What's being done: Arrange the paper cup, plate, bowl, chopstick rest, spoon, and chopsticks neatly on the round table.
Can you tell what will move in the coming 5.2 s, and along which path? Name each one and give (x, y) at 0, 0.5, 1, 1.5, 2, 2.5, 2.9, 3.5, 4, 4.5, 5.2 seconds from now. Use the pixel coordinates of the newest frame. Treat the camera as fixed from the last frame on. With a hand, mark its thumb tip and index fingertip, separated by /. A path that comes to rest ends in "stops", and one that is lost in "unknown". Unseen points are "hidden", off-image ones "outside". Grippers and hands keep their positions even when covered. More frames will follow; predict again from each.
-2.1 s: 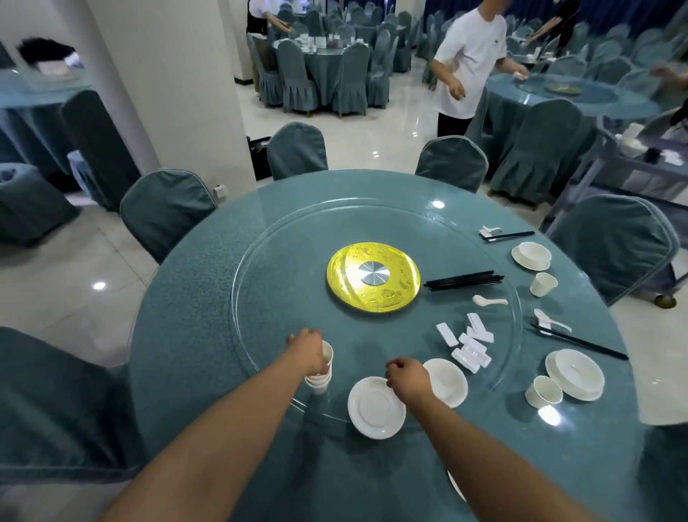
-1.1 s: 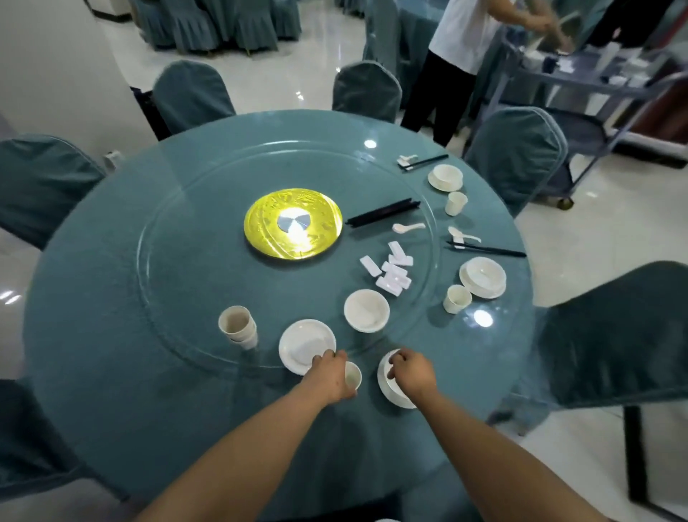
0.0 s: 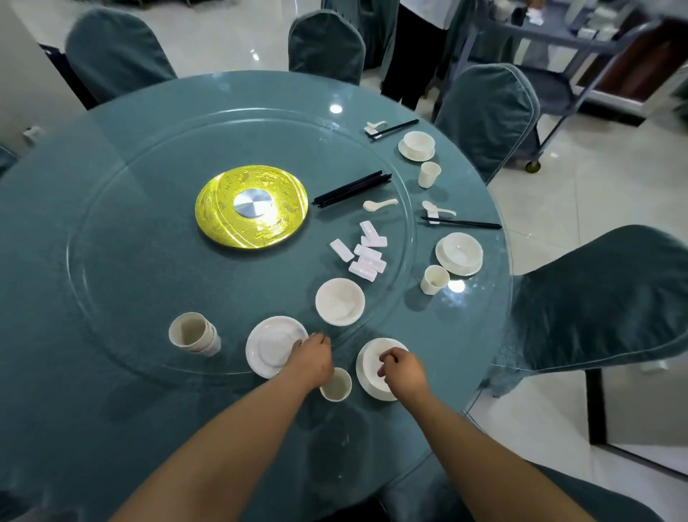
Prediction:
white chopstick rest: (369, 229) (369, 229) (369, 229) (369, 229) (369, 229) (369, 229) (286, 308) (305, 296) (393, 320) (410, 320) (398, 306)
left hand: (322, 355)/(325, 341) (316, 362)/(320, 350) (285, 371)/(288, 370) (265, 362)/(265, 358) (280, 347)/(280, 351) (248, 373)/(245, 349) (222, 382)/(226, 346) (234, 341)/(241, 339) (321, 325)/(318, 320) (330, 327)/(313, 304) (311, 339)/(299, 313)
right hand: (392, 361)/(379, 366) (394, 360)/(380, 365) (375, 351)/(363, 358) (345, 326)/(337, 332) (334, 317)/(327, 322) (305, 310)/(304, 301) (286, 311)/(290, 302) (316, 285)/(311, 289) (407, 316)/(407, 320) (423, 312)/(421, 314) (394, 299)/(393, 301)

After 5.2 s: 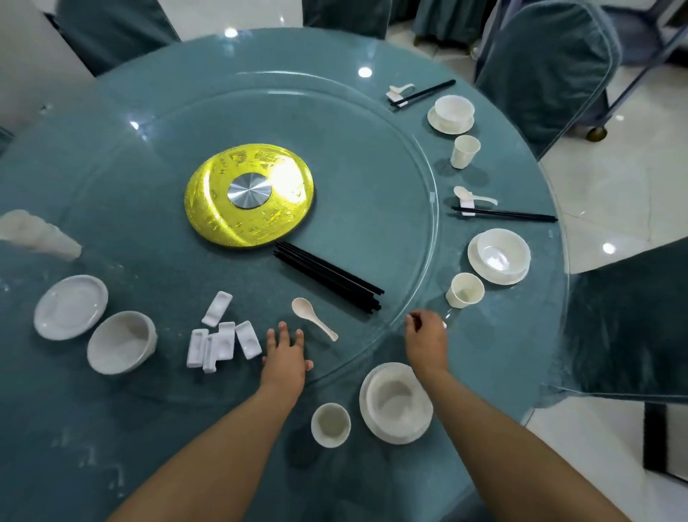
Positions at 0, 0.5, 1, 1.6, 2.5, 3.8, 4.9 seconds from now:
white chopstick rest: (416, 322) (430, 332) stops
pair of black chopsticks: hidden hidden (304, 301) (305, 298) (413, 340) (455, 370) (454, 369)
left hand: (308, 358)/(297, 325) (293, 365)/(285, 332) (288, 368)/(280, 332) (289, 368)/(281, 333) (291, 367)/(283, 331) (305, 359)/(294, 327) (300, 363)/(289, 329)
right hand: (410, 316)/(409, 317) (340, 314)/(343, 309) (337, 320)/(340, 319) (328, 319)/(335, 320) (395, 336)/(401, 336) (406, 357)/(408, 352) (329, 329)/(335, 335)

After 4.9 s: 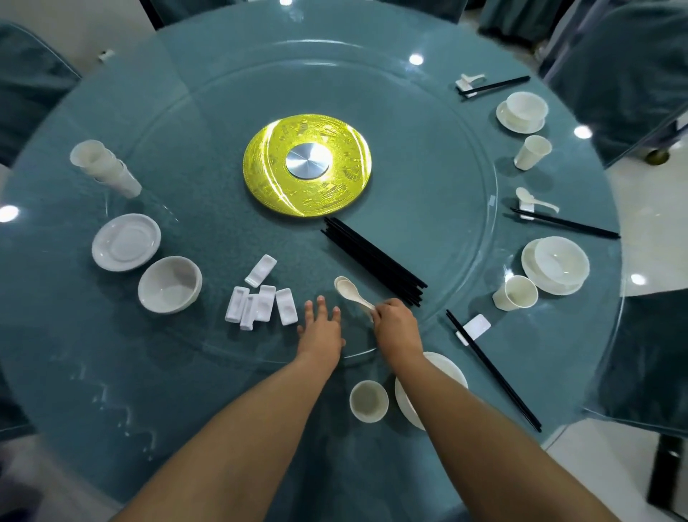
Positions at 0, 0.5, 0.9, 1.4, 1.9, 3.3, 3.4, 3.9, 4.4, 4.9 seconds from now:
white soup spoon: (355, 295) (356, 298) (373, 296) (485, 331) (488, 334) stops
left hand: (339, 338)/(332, 304) (343, 338)/(336, 304) (346, 337)/(338, 302) (357, 333)/(347, 301) (362, 332)/(352, 299) outside outside outside outside outside
right hand: (375, 309)/(378, 317) (377, 308)/(378, 309) (397, 307)/(395, 307) (508, 350)/(504, 355) (507, 355)/(507, 359) outside outside outside outside outside

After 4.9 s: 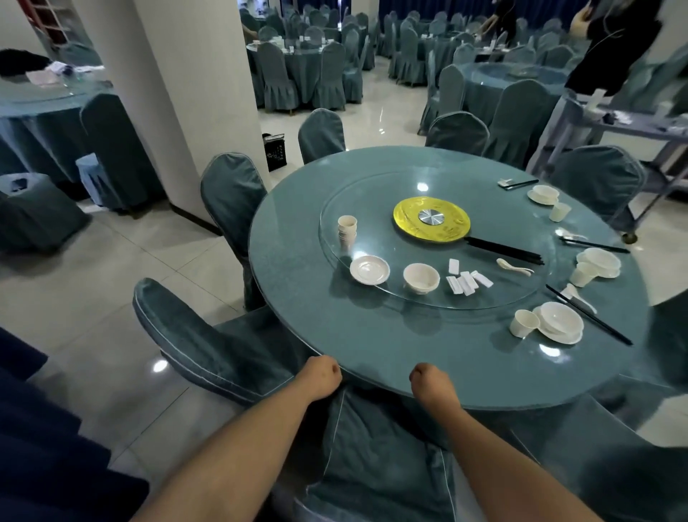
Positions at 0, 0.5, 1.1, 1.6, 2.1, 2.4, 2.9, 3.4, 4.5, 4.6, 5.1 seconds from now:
small white plate: (370, 270) (370, 270) (370, 270) (370, 270) (369, 268) (370, 270) (370, 269) (375, 258) (437, 342) (430, 348) (431, 344)
left hand: (334, 369)/(334, 379) (286, 307)/(290, 315) (308, 277)/(311, 284) (334, 251)/(334, 259) (348, 257)/(349, 259) (354, 258)/(359, 261) (355, 257)/(358, 259) (358, 250)/(357, 249) (408, 308)/(410, 309) (404, 310)/(405, 313) (390, 312)/(392, 307)
right hand: (419, 376)/(414, 385) (343, 325)/(337, 333) (366, 300)/(360, 307) (385, 270)/(379, 274) (381, 275)/(386, 281) (382, 277)/(379, 284) (383, 275)/(377, 274) (391, 265)/(387, 262) (445, 360)/(439, 356) (439, 363)/(434, 361) (444, 339)/(446, 346)

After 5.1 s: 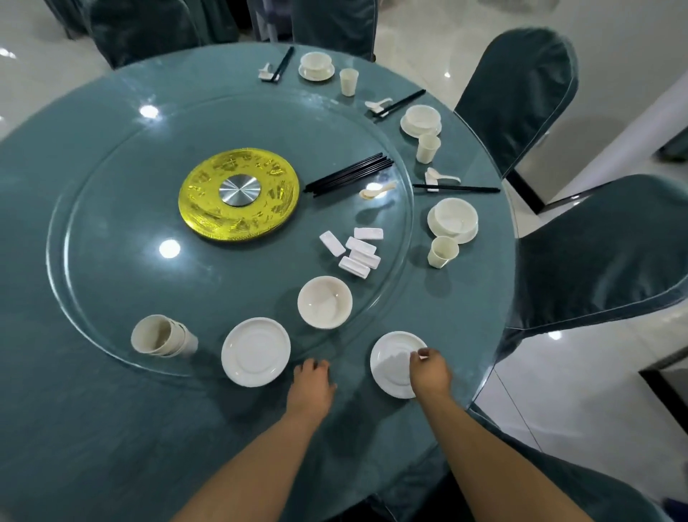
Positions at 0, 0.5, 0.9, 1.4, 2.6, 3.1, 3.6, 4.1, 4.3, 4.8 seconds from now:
small white bowl: (325, 301) (324, 302) (325, 301) (324, 301) (404, 337) (405, 358) stops
left hand: (335, 382)/(326, 367) (335, 419)/(324, 370) (335, 419)/(325, 370) (333, 417)/(326, 370) (335, 419)/(327, 370) (335, 417)/(327, 368) (335, 419)/(327, 370) (281, 349)/(278, 339) (211, 332)/(197, 313) (169, 340)/(161, 313)
right hand: (416, 354)/(417, 355) (343, 302)/(350, 306) (351, 306)/(355, 307) (348, 305)/(352, 310) (428, 344)/(429, 355) (426, 362)/(431, 374) (437, 368)/(437, 390) (381, 334)/(375, 347) (342, 323)/(339, 333) (324, 315)/(320, 322)

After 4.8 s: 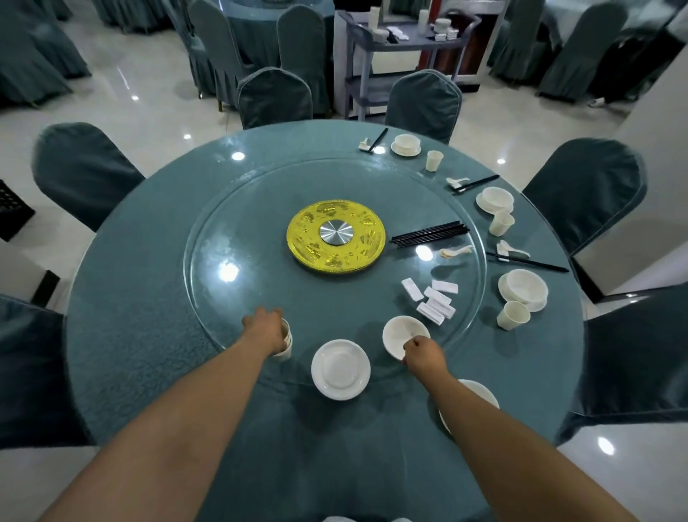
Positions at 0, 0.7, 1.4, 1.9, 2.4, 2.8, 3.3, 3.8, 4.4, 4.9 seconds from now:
white paper cup: (277, 333) (282, 302) (401, 386) (421, 411) stops
white chopstick rest: (445, 286) (445, 286) (445, 286) (445, 286) (445, 286) (445, 286) (445, 286) (445, 286) (445, 286) (355, 340)
left hand: (283, 340)/(278, 317) (292, 317)/(283, 287) (412, 407)/(398, 368) (433, 435)/(418, 395) (403, 386)/(394, 381) (381, 394)/(376, 369) (339, 394)/(335, 371) (306, 409)/(294, 378) (308, 406)/(292, 375) (299, 393)/(294, 363)
right hand: (414, 345)/(406, 352) (418, 339)/(408, 340) (478, 392)/(470, 403) (493, 424)/(481, 429) (490, 414)/(479, 421) (478, 403)/(470, 414) (451, 368)/(445, 377) (408, 360)/(405, 369) (365, 354)/(369, 346) (365, 351)/(369, 341)

